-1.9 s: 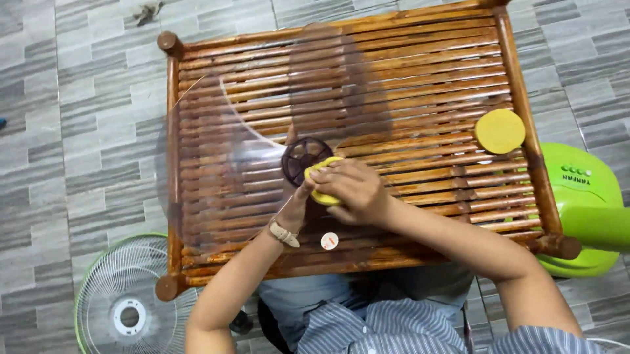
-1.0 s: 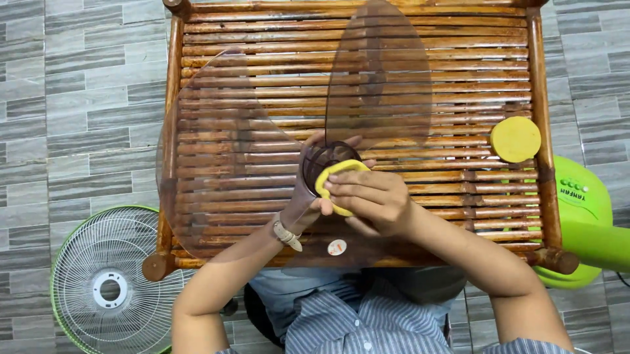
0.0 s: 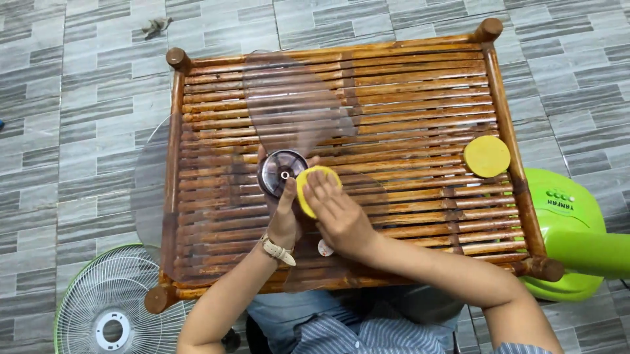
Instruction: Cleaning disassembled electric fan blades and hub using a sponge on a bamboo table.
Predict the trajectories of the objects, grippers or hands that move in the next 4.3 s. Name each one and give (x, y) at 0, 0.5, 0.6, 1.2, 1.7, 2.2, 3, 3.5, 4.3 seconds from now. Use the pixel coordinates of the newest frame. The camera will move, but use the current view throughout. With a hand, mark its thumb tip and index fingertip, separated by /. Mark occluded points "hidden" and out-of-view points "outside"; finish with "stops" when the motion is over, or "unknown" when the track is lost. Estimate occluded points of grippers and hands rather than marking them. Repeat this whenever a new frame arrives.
translucent fan blade with dark hub: (283, 175) (248, 161) (233, 157) (245, 155) (234, 156) (236, 149) (281, 156) (254, 158) (218, 157)
round yellow sponge: (318, 191) (298, 229) (297, 233) (374, 126) (293, 235) (399, 118) (343, 179) (345, 179) (358, 160)
left hand: (281, 175)/(303, 151) (258, 163)/(259, 144) (241, 159)/(239, 139) (254, 154)/(255, 134) (243, 156)/(228, 134) (251, 159)/(239, 130) (294, 172)/(276, 128) (265, 180)/(252, 145) (245, 171)/(219, 137)
right hand: (317, 208)/(301, 184) (301, 253)/(281, 231) (299, 256)/(281, 238) (378, 134)/(369, 116) (303, 258)/(281, 236) (412, 128)/(414, 110) (333, 187)/(329, 173) (335, 186)/(331, 176) (346, 157)/(342, 156)

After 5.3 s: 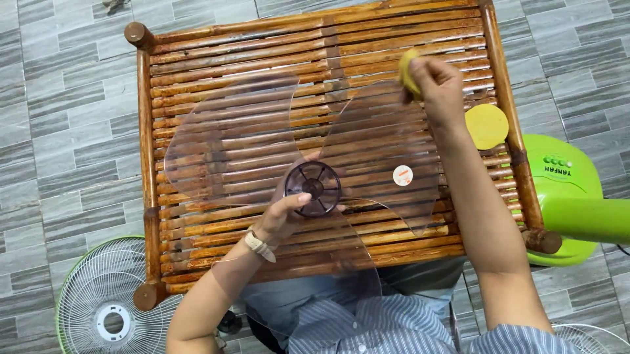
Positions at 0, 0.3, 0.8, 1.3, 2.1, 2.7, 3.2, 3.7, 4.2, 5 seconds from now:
translucent fan blade with dark hub: (312, 189) (314, 186) (317, 190) (328, 199) (317, 188) (317, 187) (316, 187) (316, 186) (323, 199) (314, 200)
round yellow sponge: (409, 73) (425, 63) (355, 108) (366, 85) (406, 79) (338, 110) (355, 100) (319, 151) (334, 151) (431, 62)
left hand: (307, 201)/(322, 149) (315, 203)/(311, 157) (316, 208)/(313, 162) (331, 218)/(324, 175) (315, 204)/(313, 160) (322, 202)/(311, 163) (320, 200)/(309, 161) (322, 201)/(309, 159) (324, 204)/(332, 181) (309, 222)/(316, 170)
right hand: (412, 62)/(403, 71) (435, 51)/(429, 61) (349, 109)/(349, 106) (373, 78)/(370, 82) (411, 79)/(413, 54) (339, 130)/(343, 107) (366, 108)/(358, 97) (333, 151)/(326, 141) (342, 146)/(342, 145) (437, 54)/(437, 55)

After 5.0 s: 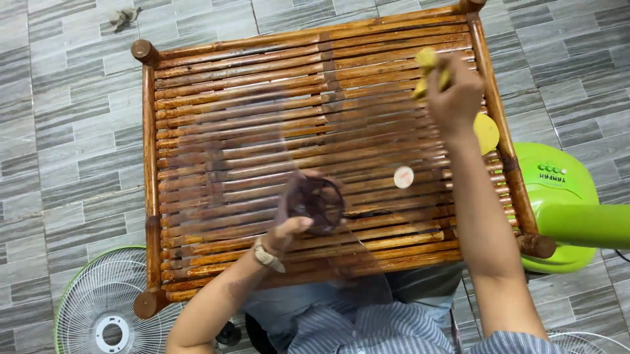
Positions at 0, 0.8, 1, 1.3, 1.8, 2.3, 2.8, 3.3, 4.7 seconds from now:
translucent fan blade with dark hub: (315, 205) (255, 176) (284, 180) (304, 186) (313, 200) (319, 211) (312, 196) (322, 211) (298, 198)
round yellow sponge: (428, 71) (440, 62) (393, 97) (329, 154) (337, 147) (383, 104) (399, 100) (356, 126) (355, 118)
left hand: (310, 225)/(317, 175) (254, 195)/(249, 131) (286, 196)/(275, 143) (307, 198)/(297, 148) (315, 215)/(308, 166) (319, 228)/(317, 176) (315, 211)/(310, 179) (320, 228)/(323, 182) (304, 212)/(286, 169)
right hand: (434, 63)/(434, 64) (453, 58)/(447, 47) (395, 92)/(402, 79) (329, 168)/(326, 139) (349, 146)/(347, 143) (392, 98)/(390, 95) (404, 82)/(409, 87) (366, 124)/(369, 125) (364, 112)/(369, 115)

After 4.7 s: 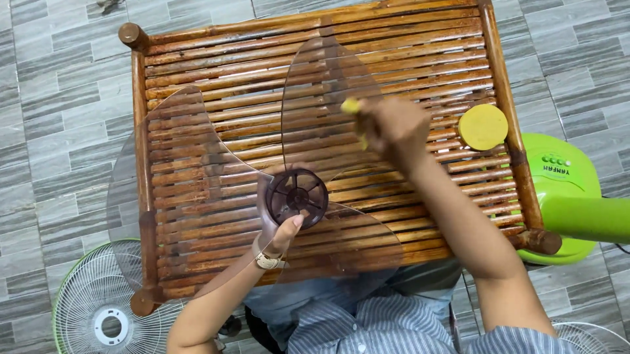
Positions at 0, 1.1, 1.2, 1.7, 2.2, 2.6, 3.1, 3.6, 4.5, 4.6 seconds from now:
translucent fan blade with dark hub: (297, 199) (279, 198) (270, 195) (299, 194) (303, 199) (293, 207) (285, 200) (275, 197) (172, 159) (153, 148)
round yellow sponge: (354, 114) (368, 106) (387, 90) (320, 166) (384, 92) (466, 52) (340, 144) (410, 94) (414, 79) (413, 80)
left hand: (304, 213)/(284, 169) (290, 214)/(260, 174) (278, 216)/(247, 167) (305, 215)/(299, 167) (302, 223)/(305, 227) (290, 229)/(290, 173) (290, 216)/(267, 168) (272, 214)/(244, 167) (160, 176)/(170, 135) (123, 161)/(145, 114)
right hand: (364, 108)/(368, 111) (372, 94)/(376, 99) (389, 76)/(394, 84) (327, 167)/(337, 166) (390, 84)/(394, 84) (482, 36)/(482, 36) (345, 136)/(354, 138) (421, 75)/(424, 82) (411, 65)/(423, 66) (412, 66)/(421, 67)

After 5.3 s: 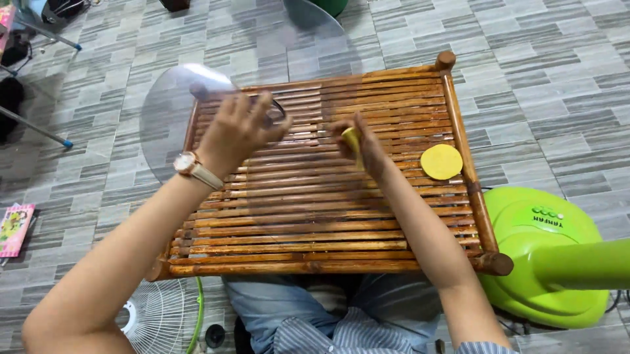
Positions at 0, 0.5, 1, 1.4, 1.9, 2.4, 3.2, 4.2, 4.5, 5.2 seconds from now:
translucent fan blade with dark hub: (264, 116) (305, 143) (313, 150) (307, 161) (285, 173) (299, 171) (301, 174) (308, 185) (311, 197) (287, 168)
round yellow sponge: (351, 145) (337, 177) (343, 177) (341, 180) (347, 170) (400, 105) (318, 136) (323, 142) (351, 120) (315, 120)
left hand: (260, 112)/(282, 114) (305, 141)/(325, 143) (266, 241)/(272, 233) (273, 209)/(278, 139) (281, 178)/(288, 159) (297, 176)/(301, 143) (303, 180)/(304, 150) (311, 191)/(318, 165) (314, 208)/(327, 179) (284, 168)/(291, 146)
right hand: (358, 112)/(331, 127) (321, 167)/(317, 162) (329, 159)/(317, 137) (325, 172)/(316, 148) (320, 161)/(312, 157) (410, 85)/(409, 82) (321, 140)/(321, 126) (335, 137)/(331, 138) (359, 116)/(356, 113) (322, 127)/(316, 124)

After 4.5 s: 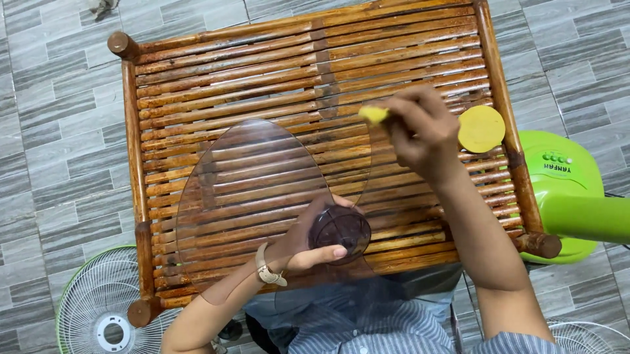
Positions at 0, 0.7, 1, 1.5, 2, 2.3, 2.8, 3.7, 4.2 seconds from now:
translucent fan blade with dark hub: (339, 234) (301, 200) (277, 179) (266, 176) (285, 189) (290, 195) (309, 201) (314, 214) (324, 221)
round yellow sponge: (374, 115) (333, 132) (314, 156) (325, 155) (354, 117) (341, 137) (342, 143) (425, 83) (373, 94)
left hand: (348, 253)/(353, 203) (300, 207)/(298, 163) (261, 189)/(272, 166) (250, 178)/(259, 147) (280, 191)/(280, 156) (286, 199)/(284, 158) (310, 206)/(313, 171) (320, 223)/(318, 182) (332, 229)/(332, 186)
right hand: (384, 109)/(382, 106) (343, 140)/(335, 138) (316, 176)/(307, 172) (330, 170)/(323, 167) (368, 124)/(366, 90) (352, 145)/(341, 144) (333, 153)/(321, 148) (441, 75)/(453, 51) (378, 89)/(381, 87)

